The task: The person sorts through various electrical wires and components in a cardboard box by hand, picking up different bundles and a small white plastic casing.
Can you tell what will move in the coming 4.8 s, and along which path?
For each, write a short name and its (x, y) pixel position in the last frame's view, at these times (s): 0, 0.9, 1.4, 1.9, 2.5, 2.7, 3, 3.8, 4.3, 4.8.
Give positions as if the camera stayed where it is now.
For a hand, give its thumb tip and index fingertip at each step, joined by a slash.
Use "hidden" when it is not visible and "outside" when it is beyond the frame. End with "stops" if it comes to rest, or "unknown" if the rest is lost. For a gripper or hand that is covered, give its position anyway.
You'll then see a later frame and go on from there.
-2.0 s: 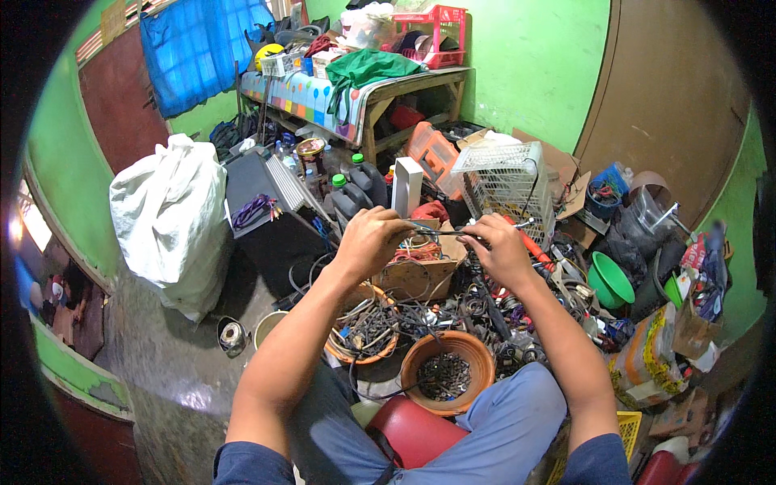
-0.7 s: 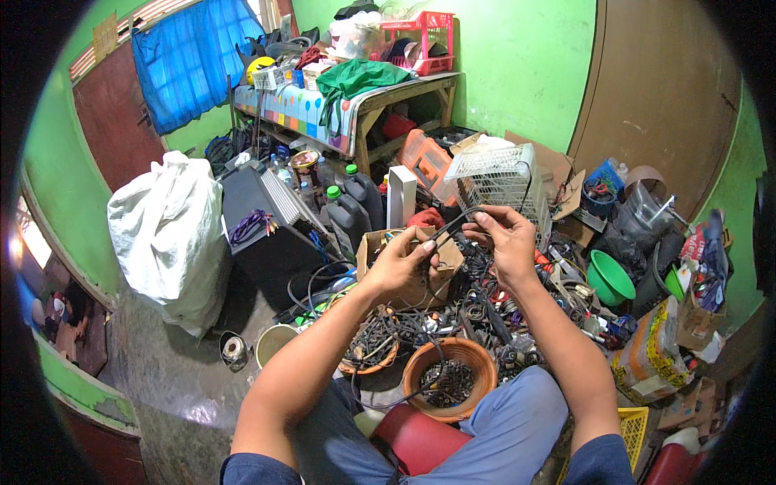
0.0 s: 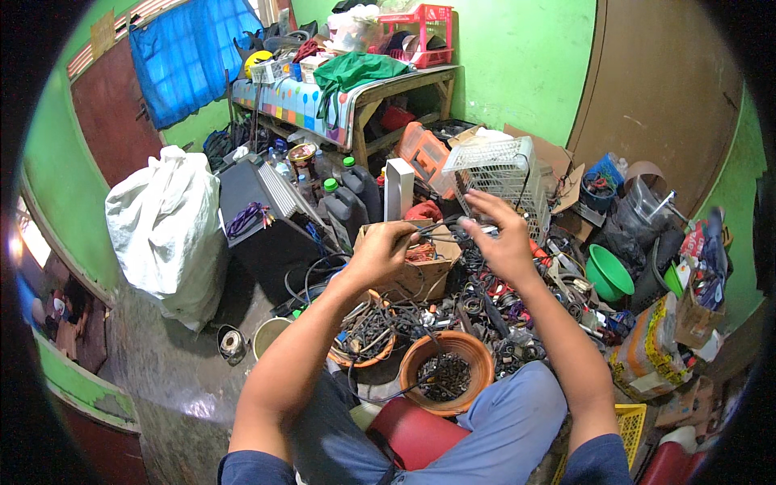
black cable: (436, 226) (440, 221) (437, 223) (421, 229) (409, 242) (397, 249) (395, 259) (408, 239) (480, 208) (479, 211)
left hand: (414, 237)/(416, 229) (427, 235)/(431, 226) (405, 212)/(416, 219) (398, 209)/(411, 205) (377, 201)/(385, 217) (374, 192)/(374, 222) (375, 191)/(373, 227) (379, 194)/(399, 218) (439, 251)/(443, 253) (436, 253)/(433, 254)
right hand: (468, 224)/(467, 200) (461, 232)/(458, 221) (446, 233)/(444, 235) (428, 253)/(427, 251) (418, 258)/(419, 246) (409, 266)/(405, 250) (401, 279)/(398, 265) (438, 257)/(432, 250) (467, 210)/(456, 216) (470, 207)/(458, 211)

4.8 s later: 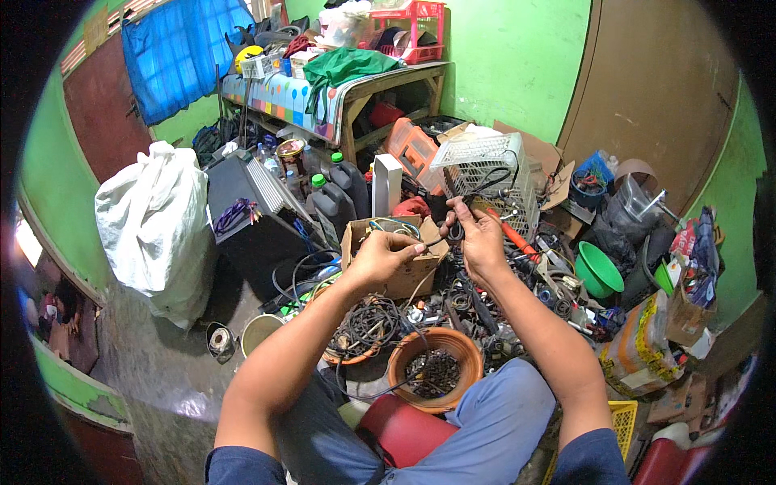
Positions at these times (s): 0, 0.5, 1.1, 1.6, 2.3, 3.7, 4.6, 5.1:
black cable: (467, 206) (436, 220) (413, 240) (422, 243) (418, 239) (428, 222) (407, 235) (383, 236)
left hand: (423, 248)/(420, 249) (403, 239)/(409, 241) (397, 224)/(394, 236) (422, 244)/(417, 224) (420, 248)/(415, 244) (391, 213)/(407, 213) (388, 201)/(409, 205) (370, 198)/(388, 207)
right hand: (457, 202)/(446, 206) (446, 232)/(440, 219) (439, 253)/(434, 239) (444, 253)/(435, 241) (437, 241)/(432, 236) (430, 231)/(429, 236) (416, 255)/(416, 251) (398, 274)/(409, 277)

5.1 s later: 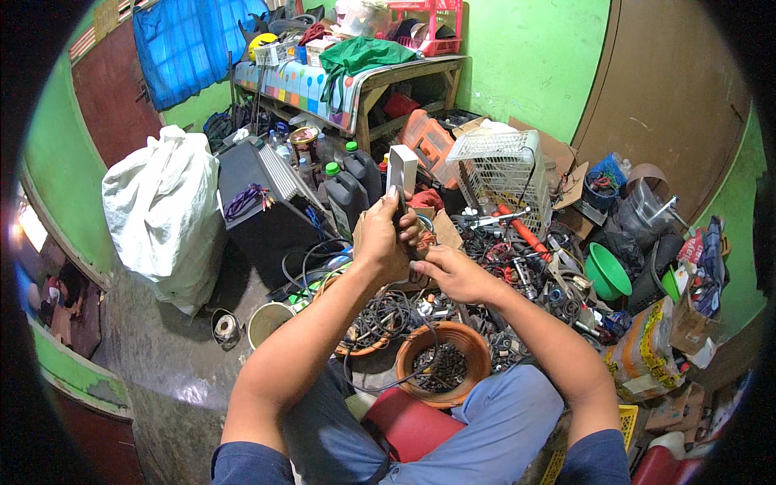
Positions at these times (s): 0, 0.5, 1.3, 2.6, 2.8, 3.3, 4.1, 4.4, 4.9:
black cable: (401, 227) (395, 224) (408, 203) (426, 236) (427, 240) (425, 243) (438, 256) (440, 256) (495, 193)
left hand: (390, 187)/(407, 197) (380, 184)/(401, 194) (364, 175)/(402, 180) (393, 189)/(420, 234) (413, 218)/(417, 232) (414, 224)/(413, 237) (430, 262)/(429, 253) (427, 255)/(427, 247) (411, 217)/(410, 222)
right hand: (414, 266)/(425, 270) (408, 264)/(418, 275) (412, 238)/(409, 241) (462, 249)/(451, 234) (462, 253)/(444, 232) (453, 250)/(456, 238) (446, 263)/(451, 249) (445, 269)/(449, 247) (492, 207)/(498, 218)

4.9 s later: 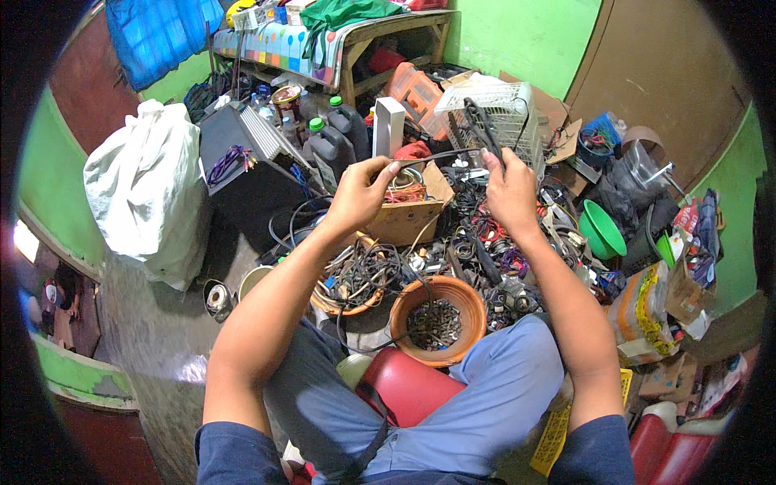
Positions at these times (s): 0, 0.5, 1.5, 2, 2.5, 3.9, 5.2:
black cable: (487, 139) (409, 167) (399, 191) (387, 199) (390, 201) (493, 155) (418, 189)
left hand: (398, 166)/(398, 172) (384, 160)/(390, 168) (398, 153)/(403, 154) (383, 134)/(382, 163) (380, 132)/(379, 161) (436, 205)/(435, 205) (393, 173)/(401, 177)
right hand: (484, 154)/(490, 167) (423, 186)/(428, 185) (413, 210)/(412, 197) (388, 235)/(390, 222) (400, 234)/(401, 224) (474, 151)/(462, 158) (440, 206)/(449, 191)

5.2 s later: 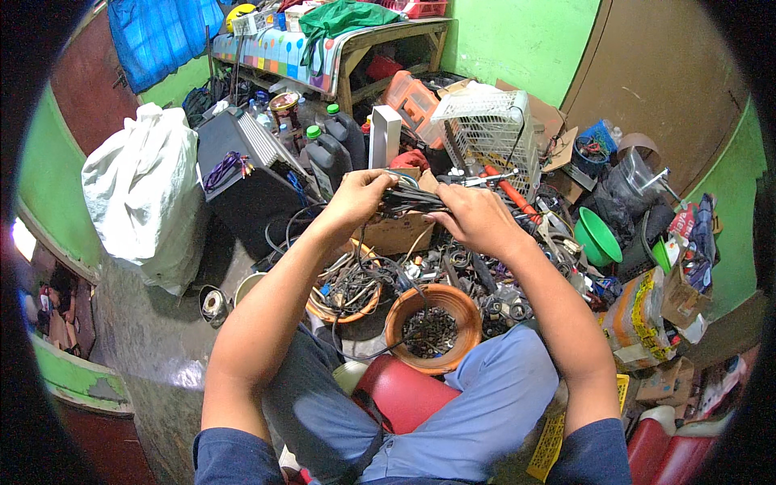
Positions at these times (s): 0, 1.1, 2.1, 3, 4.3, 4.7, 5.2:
black cable: (415, 198) (414, 207) (432, 164) (392, 187) (489, 164) (481, 154) (436, 184)
left hand: (389, 182)/(398, 186) (393, 228)/(403, 207) (372, 156)/(382, 163) (381, 149)/(381, 155) (440, 219)/(444, 224) (441, 232)/(436, 232) (400, 198)/(396, 204)
right hand: (436, 215)/(445, 200) (435, 217)/(425, 196) (431, 182)/(435, 182) (400, 213)/(401, 197) (488, 155)/(472, 161) (472, 156)/(463, 166) (462, 210)/(447, 183)

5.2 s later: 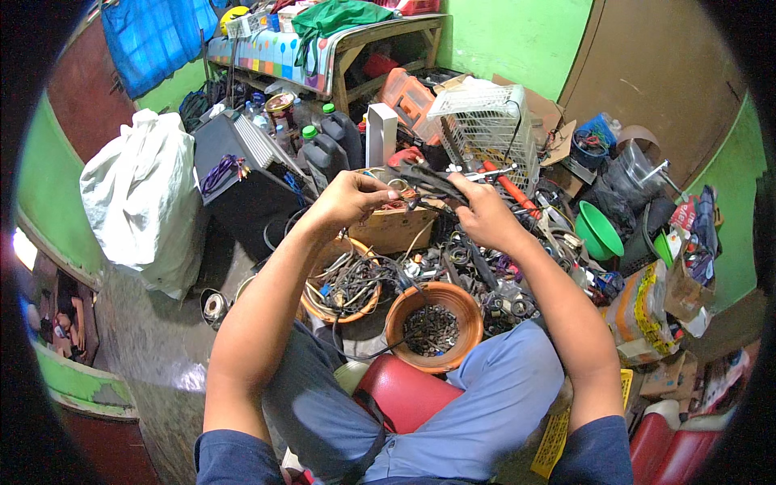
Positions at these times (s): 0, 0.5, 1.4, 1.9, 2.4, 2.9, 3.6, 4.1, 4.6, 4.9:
black cable: (432, 182) (408, 196) (449, 169) (425, 179) (427, 175) (410, 185) (388, 205) (393, 204) (397, 211) (395, 198)
left hand: (396, 197)/(392, 202) (383, 182)/(387, 191) (398, 195)/(400, 196) (399, 173)/(399, 172) (405, 177)/(403, 178) (405, 157)/(404, 156) (390, 141)/(391, 166) (397, 145)/(394, 170) (392, 149)/(381, 175) (356, 133)/(346, 169)
right hand: (459, 207)/(443, 180) (428, 231)/(430, 203) (446, 186)/(447, 196) (425, 190)/(424, 211) (417, 197)/(419, 175) (406, 210)/(406, 217) (383, 239)/(379, 230) (399, 228)/(396, 224) (421, 225)/(404, 206) (407, 208)/(409, 181)

